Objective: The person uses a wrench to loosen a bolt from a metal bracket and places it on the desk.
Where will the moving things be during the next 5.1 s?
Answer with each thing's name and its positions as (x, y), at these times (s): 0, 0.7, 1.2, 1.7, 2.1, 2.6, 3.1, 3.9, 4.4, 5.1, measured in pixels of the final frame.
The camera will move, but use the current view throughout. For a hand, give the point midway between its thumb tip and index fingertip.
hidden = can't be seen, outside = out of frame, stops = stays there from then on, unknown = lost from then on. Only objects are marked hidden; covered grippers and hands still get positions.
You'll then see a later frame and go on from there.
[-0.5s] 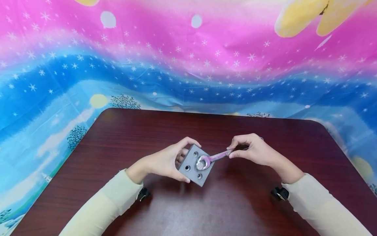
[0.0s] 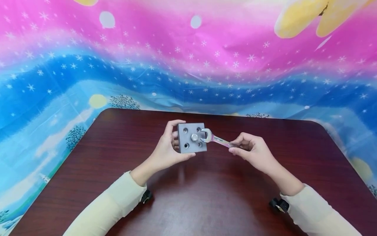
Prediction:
gray square metal bracket: (192, 138) (191, 128) (194, 140) (197, 161) (199, 169) (199, 167) (196, 141) (190, 127) (192, 128) (196, 143)
silver combination wrench: (231, 146) (218, 148) (225, 149) (228, 154) (226, 153) (226, 149) (239, 141) (219, 145) (218, 147) (226, 150)
silver hex bolt: (194, 138) (193, 127) (197, 139) (200, 161) (201, 168) (201, 166) (198, 140) (193, 126) (194, 126) (199, 142)
left hand: (192, 139) (190, 130) (194, 141) (198, 160) (199, 167) (199, 165) (195, 141) (190, 129) (191, 130) (196, 143)
right hand: (233, 148) (219, 149) (225, 152) (228, 156) (224, 156) (226, 153) (236, 141) (220, 147) (218, 148) (225, 151)

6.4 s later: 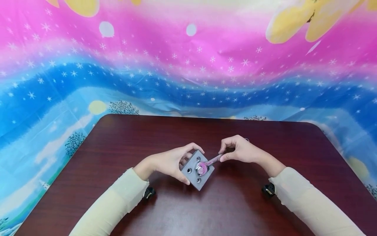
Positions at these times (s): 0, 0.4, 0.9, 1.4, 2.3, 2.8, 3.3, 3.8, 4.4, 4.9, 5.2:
gray square metal bracket: (198, 170) (196, 164) (194, 156) (193, 154) (194, 152) (196, 152) (198, 151) (201, 156) stops
silver combination wrench: (223, 155) (226, 150) (241, 139) (251, 142) (247, 144) stops
silver hex bolt: (200, 170) (200, 163) (197, 156) (196, 154) (197, 153) (199, 152) (201, 151) (204, 156) stops
left hand: (199, 168) (197, 163) (194, 155) (194, 154) (196, 152) (196, 151) (199, 151) (204, 155) (206, 153) stops
right hand: (222, 159) (225, 154) (238, 141) (247, 142) (245, 146) (244, 144) (227, 139) (214, 151) (209, 154) (208, 158) (208, 158)

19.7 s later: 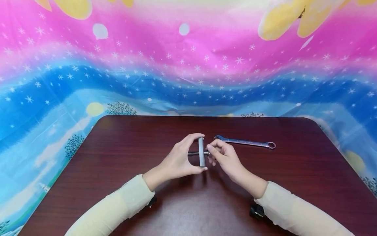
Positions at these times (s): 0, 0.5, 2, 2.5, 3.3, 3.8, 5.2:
gray square metal bracket: (201, 152) (199, 150) (199, 153) (200, 156) (201, 159) (201, 160) (198, 162)
silver hex bolt: (200, 153) (198, 151) (198, 154) (198, 156) (199, 160) stops
left hand: (207, 152) (204, 150) (205, 153) (205, 155) (207, 159) (207, 160) (204, 162)
right hand: (209, 149) (208, 151) (208, 151) (207, 156) (209, 159) (210, 159) (206, 162)

